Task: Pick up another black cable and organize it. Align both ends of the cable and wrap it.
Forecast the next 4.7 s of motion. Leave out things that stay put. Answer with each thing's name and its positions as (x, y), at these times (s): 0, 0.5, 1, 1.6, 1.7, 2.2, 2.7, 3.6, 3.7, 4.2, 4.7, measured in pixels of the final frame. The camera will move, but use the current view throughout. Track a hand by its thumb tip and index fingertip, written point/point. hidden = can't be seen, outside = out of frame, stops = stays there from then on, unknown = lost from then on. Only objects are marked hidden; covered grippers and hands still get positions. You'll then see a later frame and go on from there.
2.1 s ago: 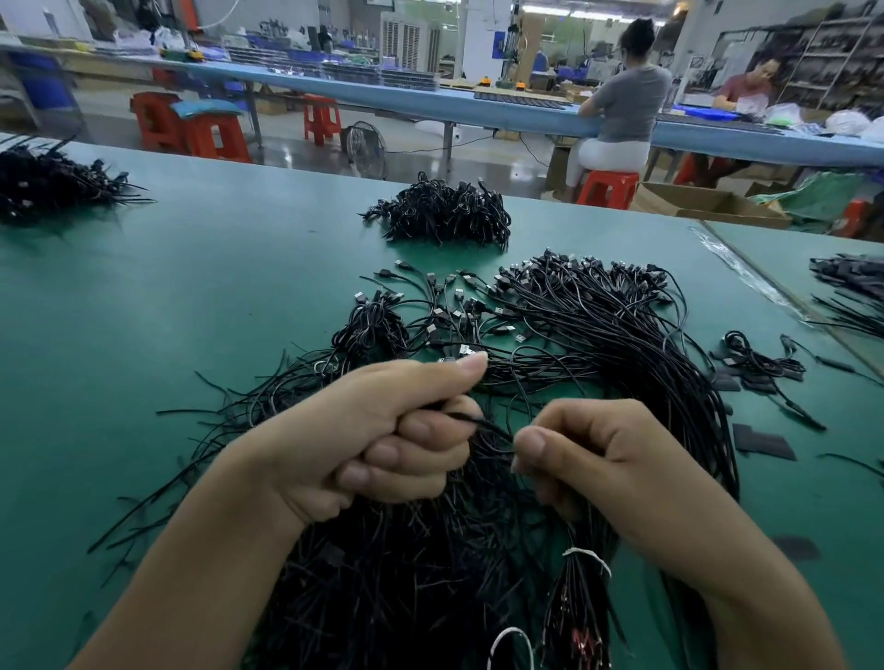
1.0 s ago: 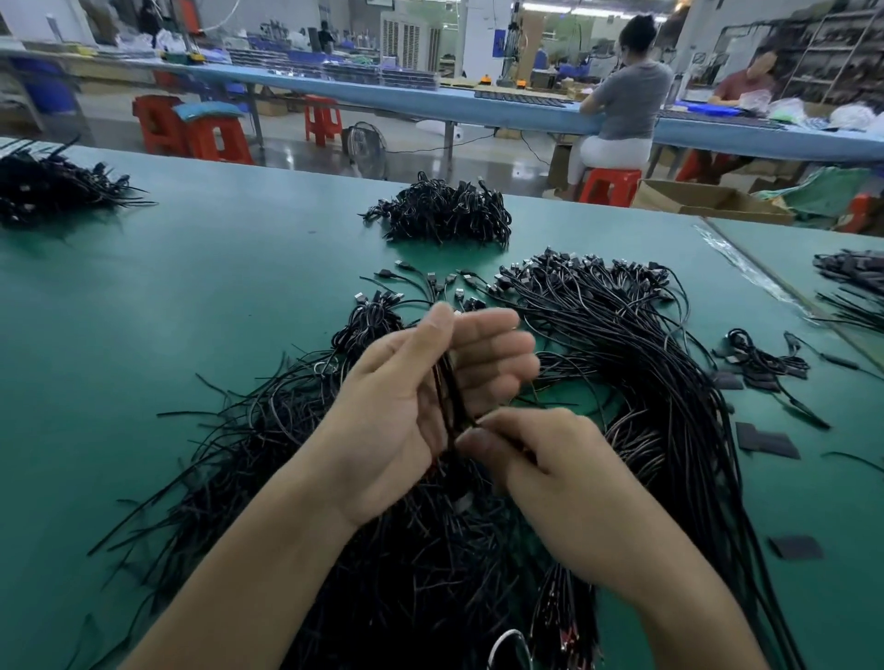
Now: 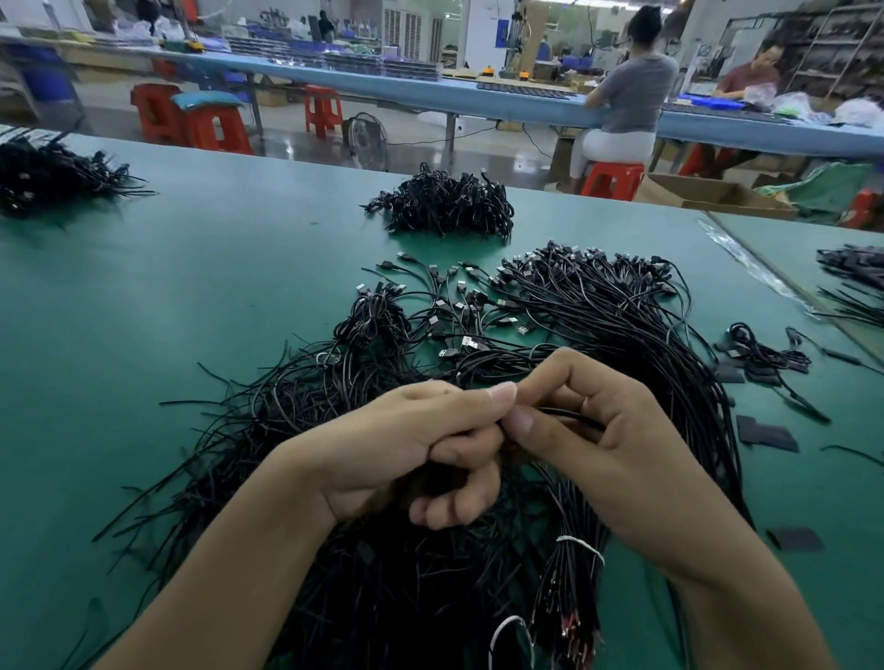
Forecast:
black USB cable: (463, 463) (481, 433) (436, 369) (429, 363) (430, 363) (497, 394) (477, 375) (467, 393) (455, 445) (466, 441) (483, 468)
black twist tie: hidden hidden hidden (496, 436) (504, 424) (516, 408) (500, 370) (484, 402) (482, 406) (473, 424) (497, 451)
left hand: (513, 386)/(442, 454) (509, 350)/(560, 437) (441, 305)/(445, 381) (416, 299)/(444, 376) (416, 301)/(450, 379) (487, 336)/(539, 369) (450, 317)/(513, 347) (478, 344)/(466, 424) (485, 391)/(471, 443) (540, 479)/(467, 465) (533, 531)/(491, 495)
right hand: (502, 411)/(508, 423) (495, 388)/(501, 395) (511, 432)/(499, 418) (501, 438)/(487, 424) (513, 428)/(501, 415) (495, 393)/(497, 367) (496, 379)/(498, 367) (461, 409)/(453, 412) (460, 413)/(454, 412) (479, 426)/(484, 407) (490, 459)/(444, 416)

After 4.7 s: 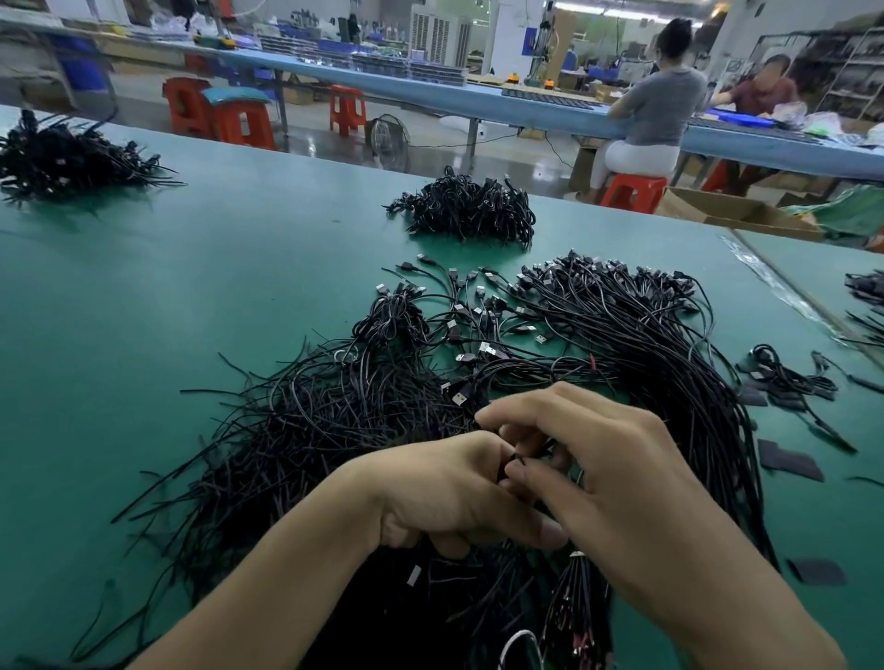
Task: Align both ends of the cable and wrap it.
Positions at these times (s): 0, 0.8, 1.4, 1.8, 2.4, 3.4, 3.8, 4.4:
black USB cable: (503, 477) (482, 516) (498, 460) (543, 387) (543, 392) (565, 397) (550, 386) (550, 365)
black twist tie: (518, 460) (485, 514) (500, 457) (552, 385) (546, 406) (568, 428) (554, 411) (553, 396)
left hand: (550, 544)/(510, 504) (513, 588)/(464, 572) (520, 493)/(522, 498) (550, 394)/(572, 391) (524, 386)/(561, 355) (549, 425)/(573, 427) (549, 419)/(546, 457) (566, 414)/(586, 365)
right hand: (510, 467)/(469, 421) (481, 512)/(443, 491) (510, 445)/(478, 426) (555, 388)/(567, 372) (562, 401)/(597, 382) (573, 398)/(627, 389) (565, 391)/(616, 392) (553, 417)/(593, 394)

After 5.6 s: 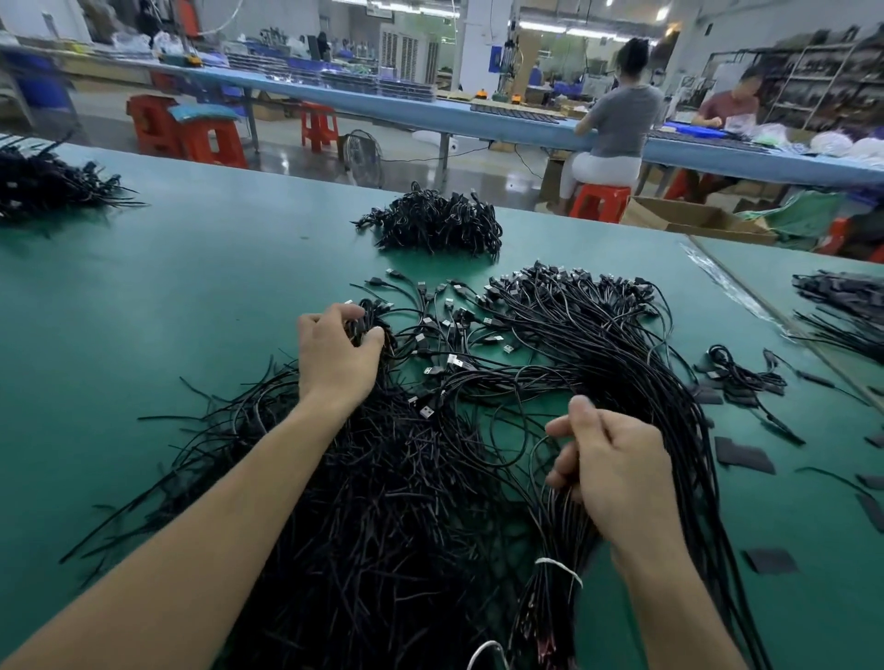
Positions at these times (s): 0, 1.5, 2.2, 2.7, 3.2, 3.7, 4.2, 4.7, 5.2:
black USB cable: hidden (499, 342) (462, 368) (563, 239) (328, 305) (314, 326) (492, 382) (473, 424) (413, 409)
left hand: (377, 326)/(363, 309) (492, 350)/(455, 407) (361, 278)/(349, 350) (500, 494)/(512, 491) (376, 285)/(357, 355) (341, 306)/(343, 343) (425, 392)/(384, 401) (501, 434)/(431, 485) (425, 306)/(429, 360)
right hand: (575, 399)/(547, 433) (525, 387)/(522, 351) (533, 418)/(526, 423) (544, 356)/(518, 342) (506, 414)/(482, 470) (512, 471)/(501, 469) (587, 427)/(582, 388) (492, 415)/(478, 443) (475, 400)/(453, 451)

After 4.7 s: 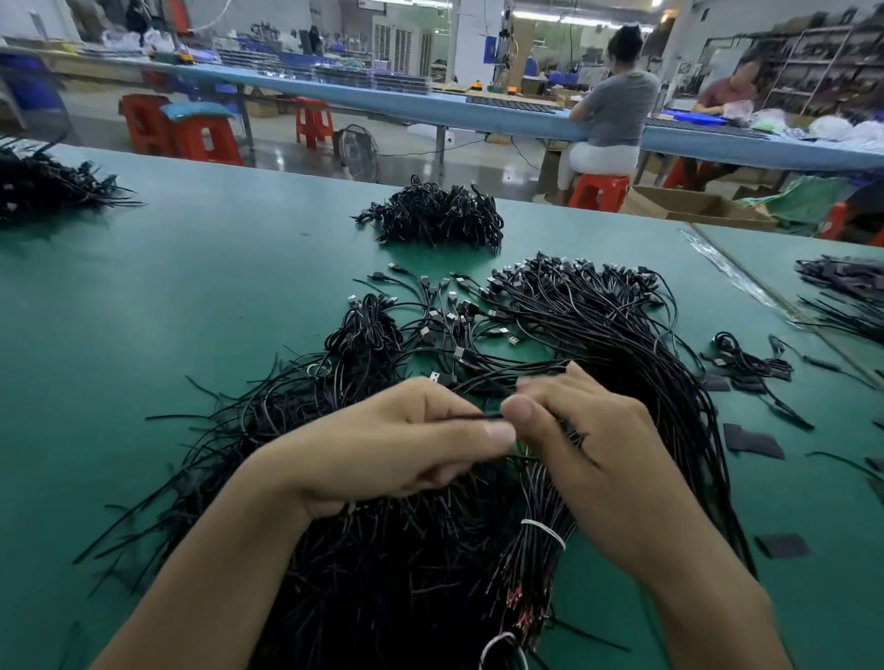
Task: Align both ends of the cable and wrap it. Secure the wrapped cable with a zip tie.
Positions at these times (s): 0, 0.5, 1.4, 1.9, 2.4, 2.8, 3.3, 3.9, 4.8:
black USB cable: (486, 416) (426, 402) (495, 397) (511, 375) (434, 399) (398, 391) (416, 394) (429, 418) (458, 475)
left hand: (516, 425)/(447, 478) (436, 297)/(443, 351) (475, 347)/(458, 481) (486, 346)/(427, 433) (423, 309)/(472, 319) (371, 293)/(419, 308) (424, 330)/(458, 355) (454, 308)/(511, 365) (517, 384)/(444, 462)
right hand: (506, 406)/(490, 435) (487, 392)/(465, 444) (549, 372)/(536, 374) (574, 346)/(566, 368) (444, 457)/(479, 491) (510, 433)/(513, 464) (513, 440)/(521, 468) (461, 430)/(468, 481) (498, 437)/(530, 435)

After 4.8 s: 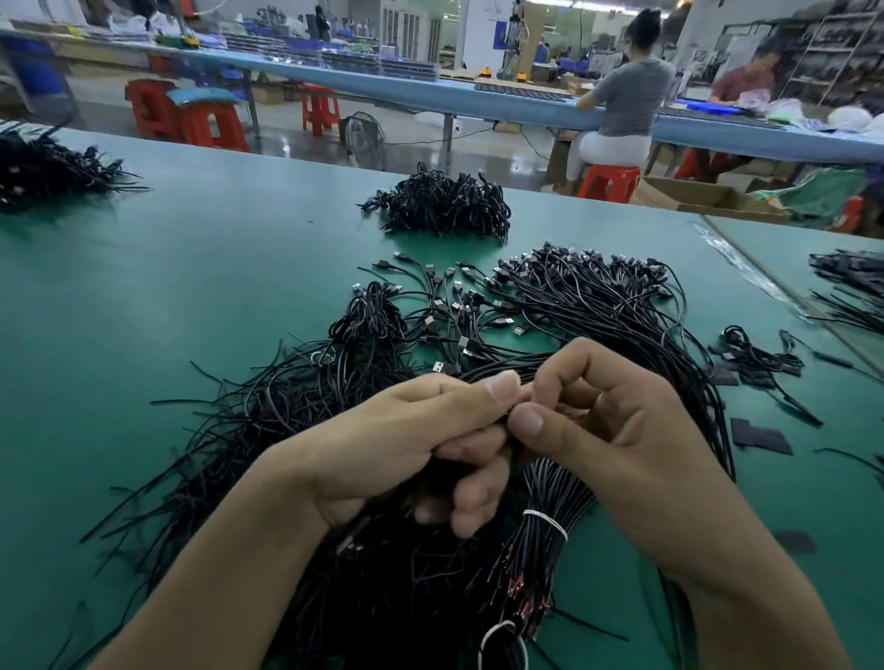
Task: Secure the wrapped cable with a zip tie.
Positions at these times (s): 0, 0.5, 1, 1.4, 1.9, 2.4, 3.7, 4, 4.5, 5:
black USB cable: (463, 463) (479, 451) (407, 350) (395, 356) (474, 393) (478, 373) (475, 370) (457, 452) (479, 475) (492, 488)
black twist tie: hidden hidden hidden (506, 492) (517, 342) (482, 373) hidden (450, 393) (482, 439) (485, 465)
left hand: (524, 371)/(449, 449) (507, 372)/(509, 470) (400, 283)/(420, 368) (387, 294)/(406, 372) (487, 357)/(522, 367) (458, 306)/(541, 339) (482, 316)/(445, 407) (494, 413)/(462, 449) (538, 572)/(546, 524) (530, 549)/(531, 518)
right hand: (504, 424)/(537, 424) (487, 384)/(520, 390) (495, 497)/(491, 471) (514, 489)/(491, 474) (510, 379)/(521, 349) (488, 386)/(503, 366) (474, 436)/(458, 430) (470, 426)/(468, 440) (475, 453)/(480, 433) (478, 457)/(494, 455)

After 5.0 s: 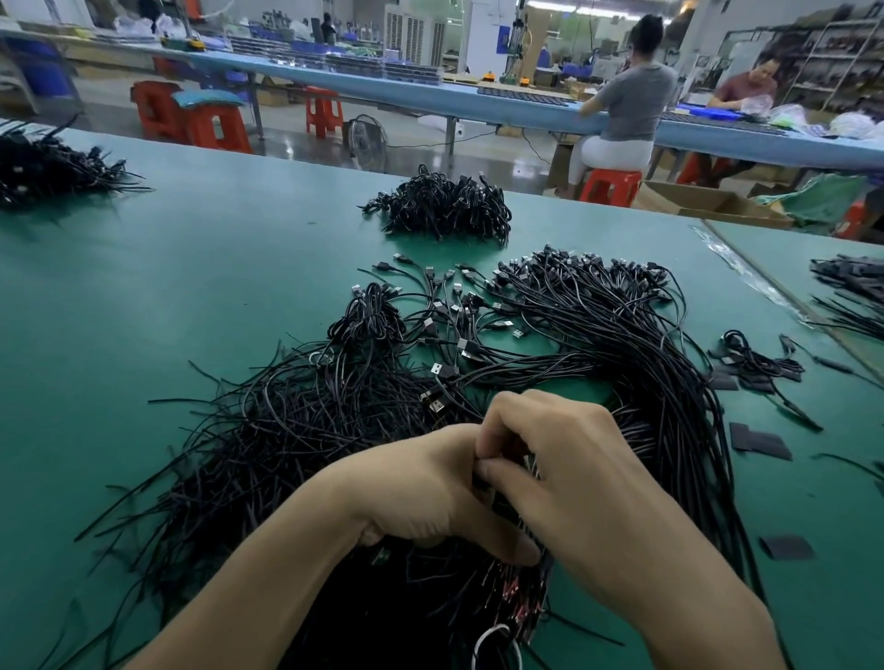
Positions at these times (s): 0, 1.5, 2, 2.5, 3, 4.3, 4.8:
black USB cable: (486, 490) (521, 344) (515, 395) (512, 358) (514, 401) (384, 289) hidden
black twist tie: (479, 467) (512, 363) (519, 387) (515, 369) (514, 377) hidden hidden
left hand: (525, 552)/(525, 521) (510, 367)/(519, 328) (520, 363)/(506, 335) (513, 374)/(507, 369) (521, 367)/(498, 350) (397, 293)/(392, 271) (476, 407)/(510, 362)
right hand: (473, 459)/(489, 457) (521, 360)/(567, 375) (503, 390)/(553, 399) (516, 378)/(589, 392) (497, 383)/(573, 414) (500, 415)/(496, 382) (518, 350)/(495, 371)

